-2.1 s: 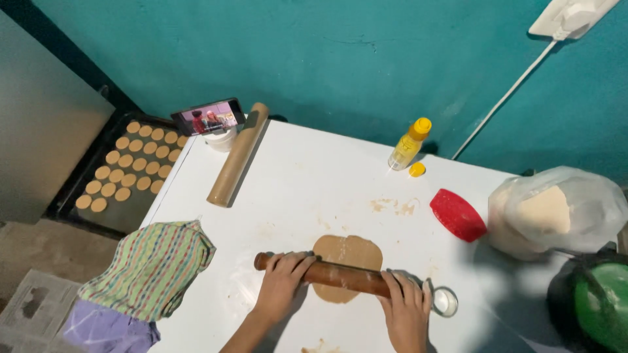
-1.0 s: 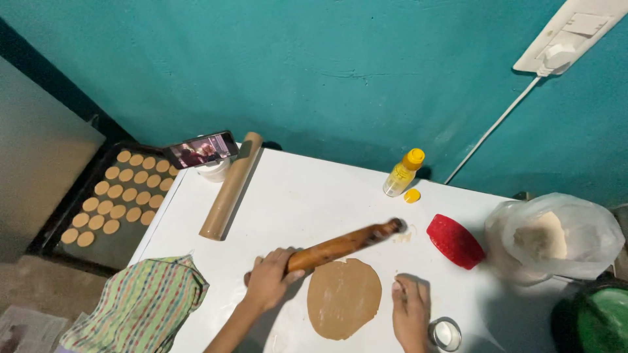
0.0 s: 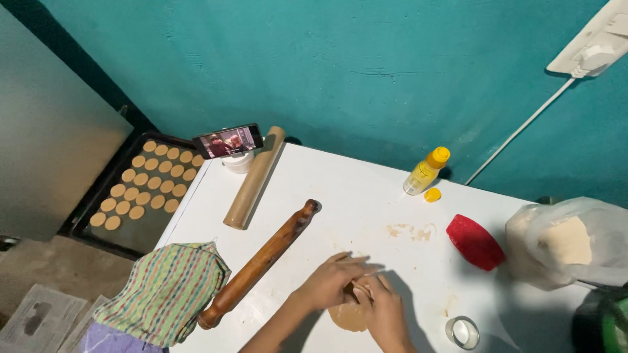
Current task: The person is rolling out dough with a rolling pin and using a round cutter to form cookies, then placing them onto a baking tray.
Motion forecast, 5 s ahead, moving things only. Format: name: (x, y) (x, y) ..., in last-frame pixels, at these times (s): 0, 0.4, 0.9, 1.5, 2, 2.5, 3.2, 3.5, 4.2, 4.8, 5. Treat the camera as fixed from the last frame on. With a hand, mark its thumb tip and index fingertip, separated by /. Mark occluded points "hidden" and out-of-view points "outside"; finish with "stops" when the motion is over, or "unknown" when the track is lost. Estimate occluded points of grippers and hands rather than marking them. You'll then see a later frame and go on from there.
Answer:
rolled sheet of brown dough: (351, 306) (362, 312) (336, 318) (358, 296) (358, 299) (359, 298) (360, 302) (355, 292) stops
round metal cookie cutter: (462, 332) (462, 332) (462, 332) (462, 332) (462, 332) (462, 332) (462, 332) (430, 327) (354, 315) stops
left hand: (357, 300)/(376, 255) (355, 305)/(361, 300) (324, 300)/(324, 295) (349, 311)/(340, 271) (359, 298)/(351, 264) (365, 345)/(362, 306) (361, 305)/(346, 267) outside/(377, 323) (345, 330)/(339, 299) stops
right hand: (359, 290)/(364, 285) (365, 319)/(369, 309) (360, 333)/(355, 320) (378, 308)/(398, 281) (366, 301)/(381, 274) (366, 335)/(381, 302) (378, 314)/(394, 287) (435, 325)/(455, 297) (350, 336)/(353, 296) (342, 328)/(359, 297) (343, 326)/(361, 301)

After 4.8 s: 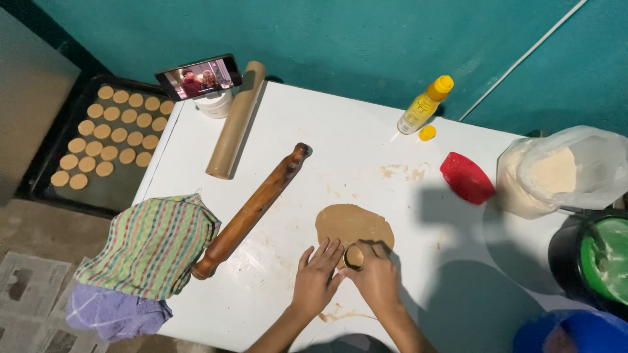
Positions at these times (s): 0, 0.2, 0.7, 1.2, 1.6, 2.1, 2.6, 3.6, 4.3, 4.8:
round metal cookie cutter: (355, 256) (357, 256) (364, 263) (379, 243) (376, 242) (381, 247) (375, 223) (358, 225) (358, 231) (364, 232)
left hand: (346, 274)/(340, 246) (344, 276)/(341, 247) (337, 263)/(338, 252) (338, 271)/(336, 251) (342, 258)/(347, 241) (349, 244)/(354, 234) (327, 244)/(334, 237) (324, 246)/(332, 241) (320, 251)/(325, 240) (314, 247)/(324, 238)
right hand: (342, 273)/(358, 243) (343, 271)/(360, 246) (357, 276)/(368, 255) (373, 260)/(377, 227) (364, 258)/(377, 231) (375, 257)/(387, 240) (364, 238)/(375, 210) (355, 244)/(354, 213) (356, 247)/(356, 216) (354, 246)/(368, 219)

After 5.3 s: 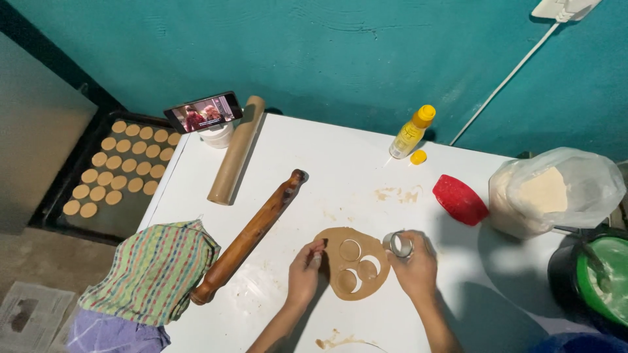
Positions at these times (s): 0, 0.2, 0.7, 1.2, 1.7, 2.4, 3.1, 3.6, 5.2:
round metal cookie cutter: (398, 244) (365, 251) (333, 258) (329, 257) (329, 259) (382, 255) (412, 260) (431, 263) (431, 263)
round dough cookie: hidden hidden hidden hidden hidden (334, 266) (319, 272) (309, 284) (143, 219)
round dough cookie: (367, 269) (367, 269) (367, 269) (367, 269) (367, 269) (367, 269) (367, 269) (367, 267) (301, 228)
left hand: (320, 256)/(325, 244) (314, 255)/(315, 238) (329, 275)/(321, 242) (327, 274)/(319, 241) (308, 272)/(310, 245) (317, 263)/(332, 263) (307, 261)/(325, 254) (301, 275)/(315, 266) (136, 220)/(140, 212)
right hand: (385, 252)/(402, 234) (357, 263)/(371, 229) (328, 279)/(329, 243) (319, 276)/(328, 244) (328, 273)/(340, 244) (392, 256)/(375, 248) (392, 273)/(404, 256) (361, 277)/(375, 256) (317, 246)/(317, 244)

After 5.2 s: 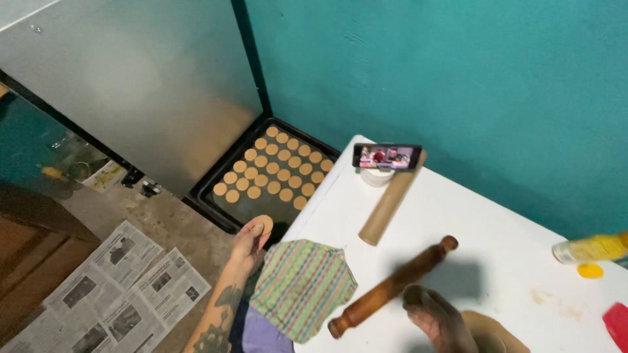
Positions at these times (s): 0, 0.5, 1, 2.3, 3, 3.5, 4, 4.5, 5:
round dough cookie: (261, 226) (245, 225) (247, 216) (249, 209) stops
round dough cookie: (414, 296) hidden hidden (265, 202) (273, 203) stops
round dough cookie: outside outside outside outside outside outside outside outside (402, 314)
left hand: (260, 226)/(263, 219) (245, 222)/(242, 221) (251, 218)/(246, 214) (268, 211)/(262, 207) (264, 216)/(261, 205) (272, 222)/(274, 212) (290, 233)/(293, 226) (335, 264)/(343, 258) (383, 305)/(390, 300)

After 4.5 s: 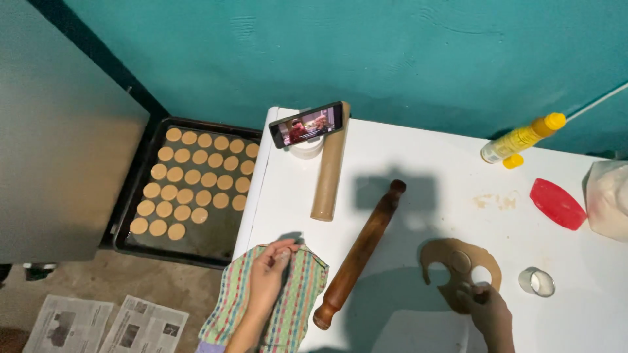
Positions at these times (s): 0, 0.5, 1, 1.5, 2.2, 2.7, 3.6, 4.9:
round metal cookie cutter: (537, 282) (537, 282) (537, 282) (537, 282) (537, 282) (537, 282) (538, 277) (439, 242)
round dough cookie: (465, 292) (369, 274) (226, 235) (205, 230) (200, 230) stops
left hand: (287, 252)/(293, 242) (346, 273)/(351, 263) (225, 238)/(226, 234) (203, 228)/(202, 229) (195, 232)/(197, 227) (191, 235)/(191, 226) (250, 235)/(252, 224) (297, 246)/(303, 234)
right hand: (460, 294)/(472, 293) (376, 271)/(374, 262) (333, 270)/(330, 261) (344, 269)/(345, 263) (350, 274)/(351, 266) (461, 263)/(466, 250) (496, 262)/(510, 252) (431, 252)/(442, 229)

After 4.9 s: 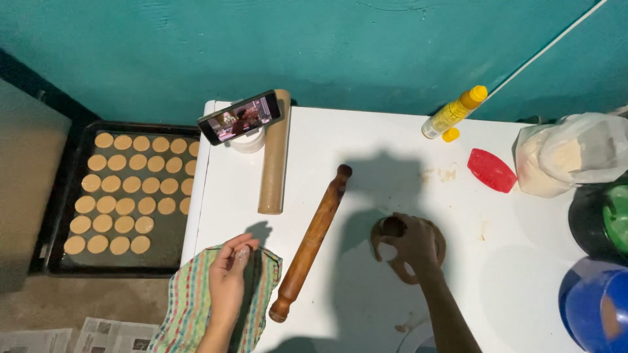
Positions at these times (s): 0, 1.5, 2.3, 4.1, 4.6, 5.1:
round metal cookie cutter: (392, 228) (484, 248) (495, 249) hidden hidden hidden
round dough cookie: hidden (394, 261) (373, 283) (182, 226) (185, 221) (172, 217)
left hand: (246, 249)/(252, 236) (373, 256)/(388, 252) (356, 275)/(368, 271) (184, 226)/(182, 228) (186, 229)/(178, 225) (198, 227)/(202, 219)
right hand: (384, 239)/(393, 216) (473, 247)/(487, 236) (403, 238)/(420, 228) unknown

